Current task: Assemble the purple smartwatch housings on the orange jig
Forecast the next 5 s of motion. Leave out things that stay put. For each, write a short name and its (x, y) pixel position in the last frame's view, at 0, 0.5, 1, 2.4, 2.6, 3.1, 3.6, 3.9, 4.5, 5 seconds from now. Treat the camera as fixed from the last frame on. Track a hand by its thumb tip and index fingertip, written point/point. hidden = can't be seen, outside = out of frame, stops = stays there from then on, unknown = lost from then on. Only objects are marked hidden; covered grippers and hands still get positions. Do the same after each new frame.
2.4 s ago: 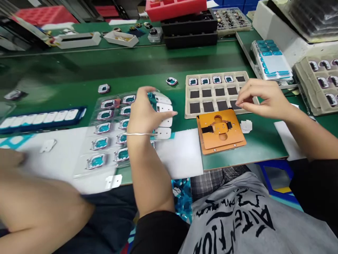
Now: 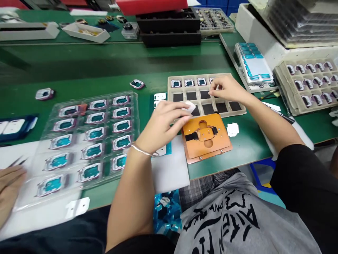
purple smartwatch housing: (212, 81) (212, 81) (212, 81) (213, 81) (215, 81) (212, 128) (215, 127) (212, 127) (207, 132) (207, 132)
black watch lens with white liner: (189, 107) (198, 112) (196, 105) (208, 134) (209, 133) (206, 134) hidden hidden hidden hidden
left hand: (187, 117)/(191, 118) (190, 113)/(192, 117) (198, 120)/(192, 112) (209, 142)/(212, 136) (209, 141)/(212, 135) (208, 139)/(210, 136) (204, 137)/(207, 138) (206, 137)/(200, 136) (182, 109)/(185, 120) (183, 110)/(185, 119)
right hand: (209, 96)/(211, 96) (205, 111)/(206, 103) (201, 105)/(197, 98) (215, 88)/(212, 85) (215, 84)/(213, 80) (206, 127)/(203, 132) (214, 133)/(211, 129) (212, 135)/(207, 131) (205, 140)/(201, 135) (205, 140)/(203, 134)

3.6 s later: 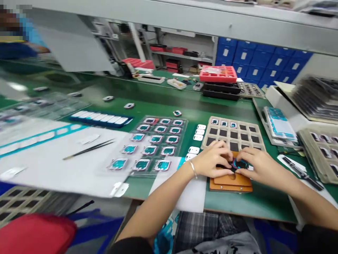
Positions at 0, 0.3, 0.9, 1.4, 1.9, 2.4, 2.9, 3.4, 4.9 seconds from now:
purple smartwatch housing: (240, 164) (240, 163) (235, 165) (236, 165) (236, 165) (239, 165) (239, 165) (239, 166) (251, 153)
left hand: (230, 170)/(233, 171) (233, 170)/(228, 167) (223, 143)/(220, 151) (223, 144)/(219, 150) (224, 144)/(219, 150) (223, 143)/(218, 149) (211, 128)/(210, 142) (219, 137)/(220, 145) (231, 170)/(235, 144)
right hand: (239, 170)/(237, 165) (237, 170)/(234, 166) (230, 173)/(228, 167) (230, 173)/(229, 167) (230, 174)/(228, 166) (229, 178)/(226, 156) (211, 178)/(205, 153) (232, 175)/(232, 162) (236, 159)/(240, 158)

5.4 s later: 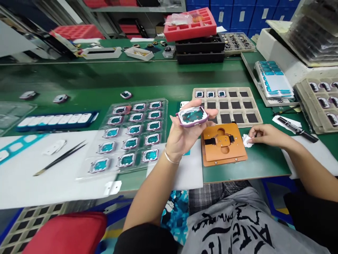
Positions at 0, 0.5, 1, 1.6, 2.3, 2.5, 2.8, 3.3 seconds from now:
purple smartwatch housing: (192, 116) (199, 121) (182, 80) (167, 87) stops
black watch lens with white liner: hidden hidden hidden hidden (214, 86) (220, 96) (220, 99) (213, 105)
teal film strip of white lenses: (187, 106) (187, 106) (187, 106) (183, 127) (200, 98) (203, 105) (204, 107) (210, 106)
left hand: (175, 116)/(202, 102) (194, 118)/(201, 118) (182, 86)/(179, 83) (192, 127)/(178, 120) (212, 102)/(195, 79) (217, 118)/(212, 101) (211, 110)/(210, 102) (213, 111)/(208, 102)
right hand: (246, 141)/(252, 138) (245, 141)/(252, 141) (246, 138)/(254, 143) (253, 136)/(255, 140) (221, 109)/(218, 92) (215, 116)/(212, 98) (218, 113)/(218, 100) (218, 113)/(215, 103)

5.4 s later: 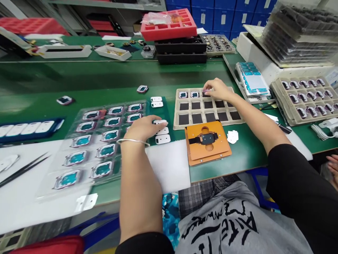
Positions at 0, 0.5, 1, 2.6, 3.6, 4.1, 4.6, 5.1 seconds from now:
purple smartwatch housing: (206, 92) (218, 131) (212, 135) (196, 138) (194, 113) (197, 118) (196, 124) (198, 129)
black watch lens with white liner: (208, 138) (208, 138) hidden hidden (196, 113) (199, 118) (198, 123) (200, 127)
teal film strip of white lenses: (159, 119) (164, 113) stops
left hand: (166, 123)/(161, 121) (174, 130)/(169, 120) (177, 131)/(170, 122) (167, 116)/(162, 119) (204, 134)/(194, 96) (206, 134)/(199, 99) (208, 144)/(193, 102) (209, 142)/(197, 107)
right hand: (206, 94)/(204, 92) (208, 129)/(202, 133) (212, 138)/(210, 135) (189, 149)/(179, 132) (199, 111)/(201, 106) (198, 115)/(198, 113) (199, 137)/(184, 113) (196, 138)/(181, 114)

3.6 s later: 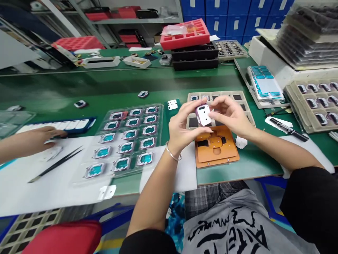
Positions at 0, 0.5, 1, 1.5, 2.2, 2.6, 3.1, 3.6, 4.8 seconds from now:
purple smartwatch housing: (203, 116) (207, 121) (205, 125) (206, 128) (207, 127) (207, 128) (207, 129) (207, 129) (206, 124)
black watch lens with white liner: (205, 116) (208, 121) (207, 126) (209, 130) (209, 129) (210, 131) (209, 132) (209, 132) (207, 127)
left hand: (212, 137)/(204, 100) (214, 138)/(208, 103) (216, 147)/(202, 107) (216, 146)/(207, 111) (217, 146)/(210, 111) (216, 148)/(207, 111) (215, 149)/(206, 109) (216, 151)/(206, 108) (207, 146)/(202, 104)
right hand: (208, 115)/(211, 110) (207, 119)/(207, 117) (207, 140)/(194, 117) (204, 141)/(192, 117) (207, 130)/(206, 114) (206, 141)/(208, 115) (207, 141)/(208, 116) (207, 141)/(209, 116) (211, 124)/(217, 109)

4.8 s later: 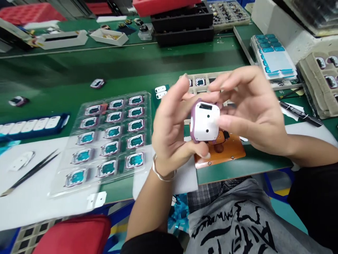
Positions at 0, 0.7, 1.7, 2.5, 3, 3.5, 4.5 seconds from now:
black watch lens with white liner: (206, 122) (206, 127) (207, 129) stops
left hand: (209, 156)/(196, 89) (200, 140)/(202, 110) (199, 141)/(207, 111) (193, 139)/(202, 111) (195, 141)/(204, 112) (196, 140)/(203, 112) (200, 141)/(206, 114)
right hand: (212, 123)/(221, 97) (211, 124)/(214, 114) (217, 125)/(222, 123) (217, 127)/(225, 125) (213, 127)/(226, 127) (213, 127)/(227, 126) (211, 134)/(228, 130)

